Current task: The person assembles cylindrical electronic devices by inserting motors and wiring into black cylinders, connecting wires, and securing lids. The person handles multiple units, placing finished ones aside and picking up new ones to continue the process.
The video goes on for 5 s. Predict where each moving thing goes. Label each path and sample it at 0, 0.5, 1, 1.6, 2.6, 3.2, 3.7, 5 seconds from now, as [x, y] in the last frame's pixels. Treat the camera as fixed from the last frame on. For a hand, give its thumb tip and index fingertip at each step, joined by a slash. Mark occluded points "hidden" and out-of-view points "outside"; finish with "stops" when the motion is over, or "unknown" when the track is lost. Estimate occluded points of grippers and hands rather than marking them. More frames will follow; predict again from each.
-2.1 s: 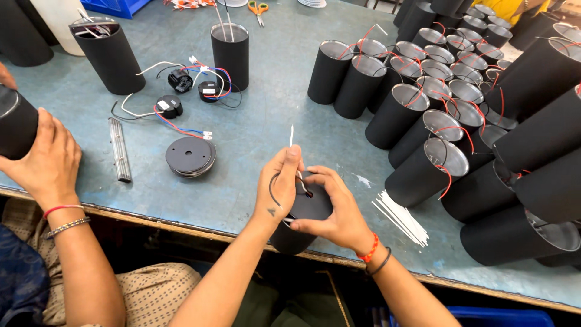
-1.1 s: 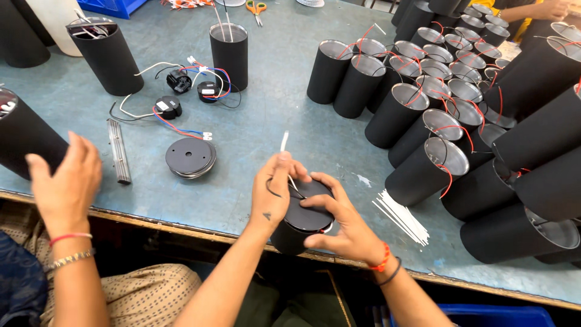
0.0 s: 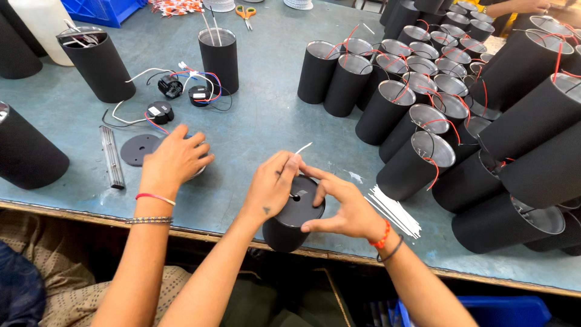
left hand: [295, 156]/[299, 167] [297, 240]/[276, 152] [303, 241]/[277, 182] [304, 241]/[275, 182] [306, 233]/[267, 181] stops
right hand: [308, 229]/[322, 205] [305, 231]/[289, 179] [294, 230]/[289, 177] [297, 231]/[279, 180] [298, 228]/[271, 185] [309, 223]/[278, 178] [311, 224]/[292, 175] [312, 224]/[282, 173]

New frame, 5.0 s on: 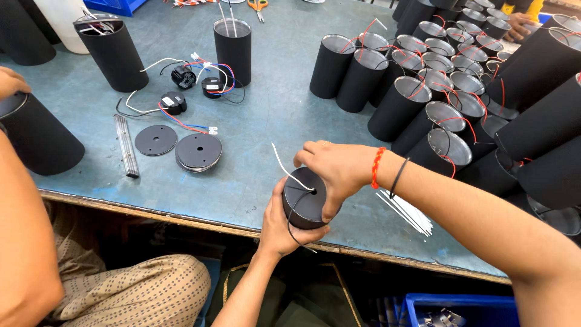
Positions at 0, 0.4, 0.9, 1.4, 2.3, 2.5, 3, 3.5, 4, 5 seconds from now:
black cylinder with white and black wires: [305, 209] [305, 210] [303, 211] [308, 211] [298, 204] [294, 204] [293, 204] [290, 208] [289, 201] [226, 79]
round black lid with holes: [310, 193] [310, 193] [308, 194] [312, 196] [300, 194] [294, 193] [288, 196] [287, 202] [294, 189] [223, 63]
left hand: [326, 229]/[287, 176] [326, 230]/[287, 175] [327, 226]/[288, 175] [328, 229]/[291, 176] [326, 220]/[290, 181] [326, 218]/[296, 181] [330, 225]/[314, 197] [321, 221]/[288, 183] [318, 216]/[275, 173] [251, 85]/[198, 77]
right hand: [331, 218]/[301, 166] [319, 221]/[323, 175] [335, 222]/[288, 180] [334, 227]/[295, 172] [292, 226]/[276, 194] [281, 218]/[275, 188] [278, 214]/[271, 196] [279, 235]/[262, 192] [286, 221]/[273, 151] [325, 211]/[335, 205]

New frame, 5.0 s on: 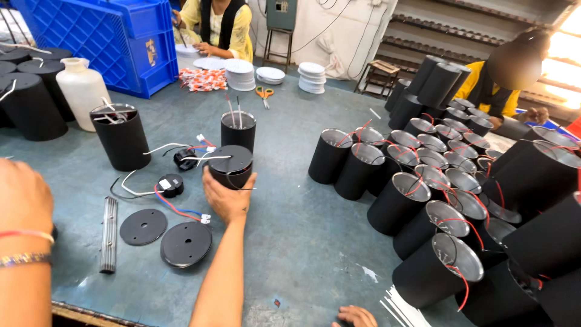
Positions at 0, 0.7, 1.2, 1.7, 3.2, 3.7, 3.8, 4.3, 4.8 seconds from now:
black cylinder with white and black wires: [231, 171] [228, 189] stops
open black cylinder with red wire: [436, 271] [436, 271] [436, 271] [436, 271] [322, 289] [311, 287] [309, 287] [299, 285] [316, 305]
left hand: [255, 174]/[204, 167] [326, 286]/[320, 275] [311, 245]/[305, 241] [302, 239]/[297, 238] [289, 258]/[288, 253] unknown
right hand: [328, 314]/[339, 306] outside outside outside outside/[367, 316] outside/[380, 304] outside/[362, 306] outside/[350, 322] outside/[394, 299]

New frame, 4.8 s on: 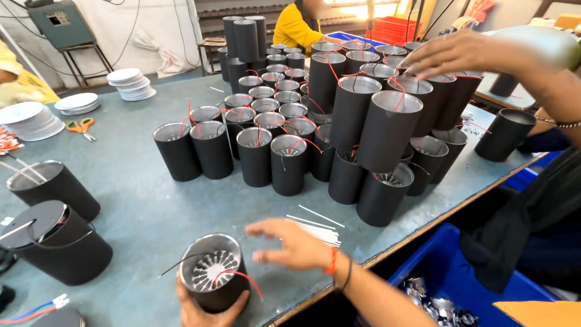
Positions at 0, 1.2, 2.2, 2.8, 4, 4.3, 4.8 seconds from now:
open black cylinder with red wire: [215, 275] hidden [126, 280] stops
bunch of open black cylinders: [381, 116] [389, 116] [386, 114] [370, 104] [158, 185] [165, 179] [165, 176]
left hand: [242, 292]/[175, 268] [236, 255]/[218, 250] [234, 262]/[225, 259] [233, 251]/[224, 245] [240, 253]/[234, 259] [244, 256]/[239, 262] [228, 243]/[173, 239]
right hand: [259, 257]/[251, 227] [397, 114]/[384, 99] [396, 111]/[386, 97] [387, 98]/[371, 89] [195, 182]/[180, 184] [201, 176]/[185, 180] [199, 173]/[177, 168]

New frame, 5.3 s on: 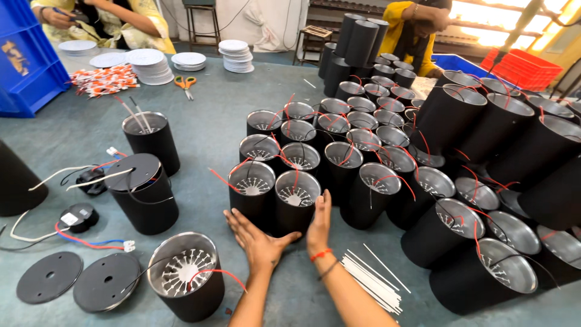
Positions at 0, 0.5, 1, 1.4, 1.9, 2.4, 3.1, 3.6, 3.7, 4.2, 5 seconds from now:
bunch of open black cylinders: [276, 186] [270, 173] [262, 154] [267, 149] [261, 147] stops
bunch of open black cylinders: hidden hidden hidden hidden hidden [506, 184] [506, 184] [470, 163] [465, 163] [464, 169] [324, 189]
left hand: [299, 233]/[230, 210] [289, 215]/[229, 190] [280, 186]/[225, 168] [280, 183]/[230, 163] [294, 229]/[279, 213] [312, 221]/[302, 206] [473, 150]/[459, 129] [385, 228]/[379, 196] [339, 236]/[331, 212] [299, 246]/[293, 237] [233, 240]/[227, 206]
right hand: [325, 201]/[326, 191] [314, 187]/[324, 184] [297, 168]/[309, 165] [290, 169]/[306, 169] [318, 203]/[323, 194] outside [574, 182]/[566, 163] [489, 165]/[460, 132] [482, 170]/[461, 140] [483, 160]/[470, 143] [354, 170]/[325, 168]

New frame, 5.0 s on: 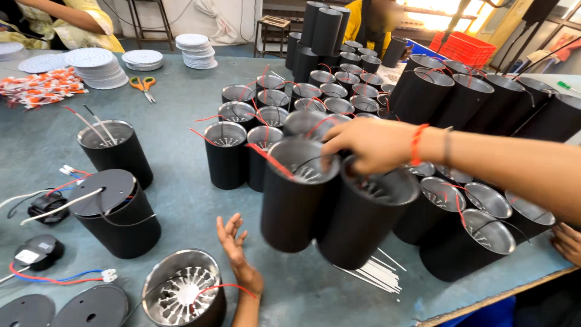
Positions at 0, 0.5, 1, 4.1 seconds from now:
bunch of open black cylinders: [331, 191] [279, 208] [265, 187] hidden
left hand: [236, 255]/[221, 217] [277, 237]/[216, 221] [269, 218]/[216, 209] unknown
right hand: [357, 168]/[328, 169] [297, 196]/[271, 195] [278, 178]/[259, 181] [300, 175]/[303, 166]

